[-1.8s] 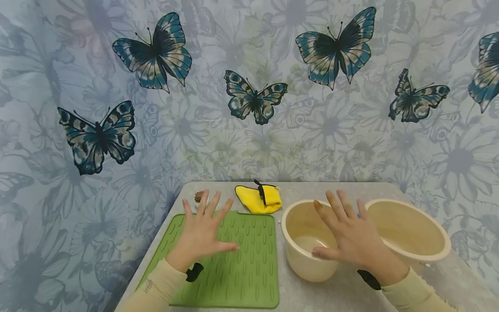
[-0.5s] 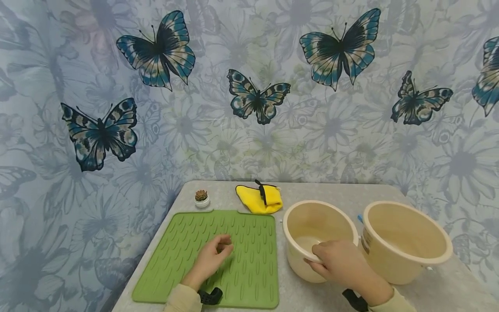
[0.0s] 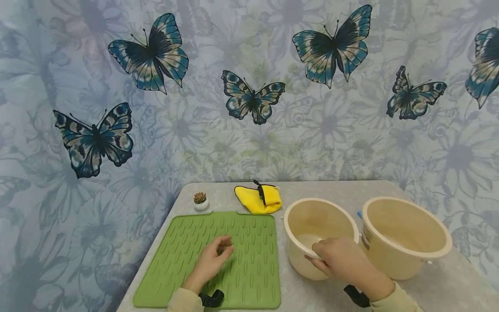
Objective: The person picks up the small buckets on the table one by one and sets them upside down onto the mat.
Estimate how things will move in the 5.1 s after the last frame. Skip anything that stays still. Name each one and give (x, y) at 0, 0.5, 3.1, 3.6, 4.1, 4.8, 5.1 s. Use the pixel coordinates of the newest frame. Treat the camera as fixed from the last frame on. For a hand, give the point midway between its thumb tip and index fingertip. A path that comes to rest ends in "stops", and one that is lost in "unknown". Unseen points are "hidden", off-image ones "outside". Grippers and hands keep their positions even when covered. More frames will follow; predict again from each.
small plain cream plastic bucket: (319, 238) (299, 227) hidden hidden (207, 218) (167, 231) (171, 243)
right hand: (308, 259) (296, 249) (299, 220) (309, 237) (304, 238) stops

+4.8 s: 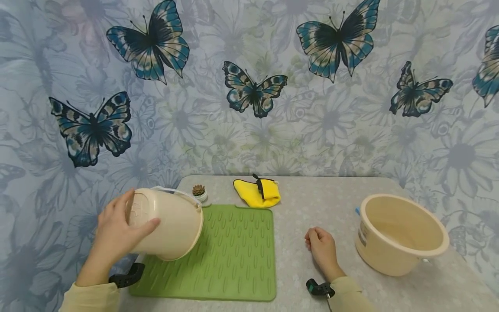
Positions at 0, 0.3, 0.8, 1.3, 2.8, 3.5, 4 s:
small plain cream plastic bucket: (165, 224) (168, 236) stops
left hand: (140, 202) (163, 205) (173, 206) (225, 226) (232, 247) stops
right hand: (301, 234) (301, 234) (301, 234) (302, 234) (355, 220) (358, 229) (359, 227)

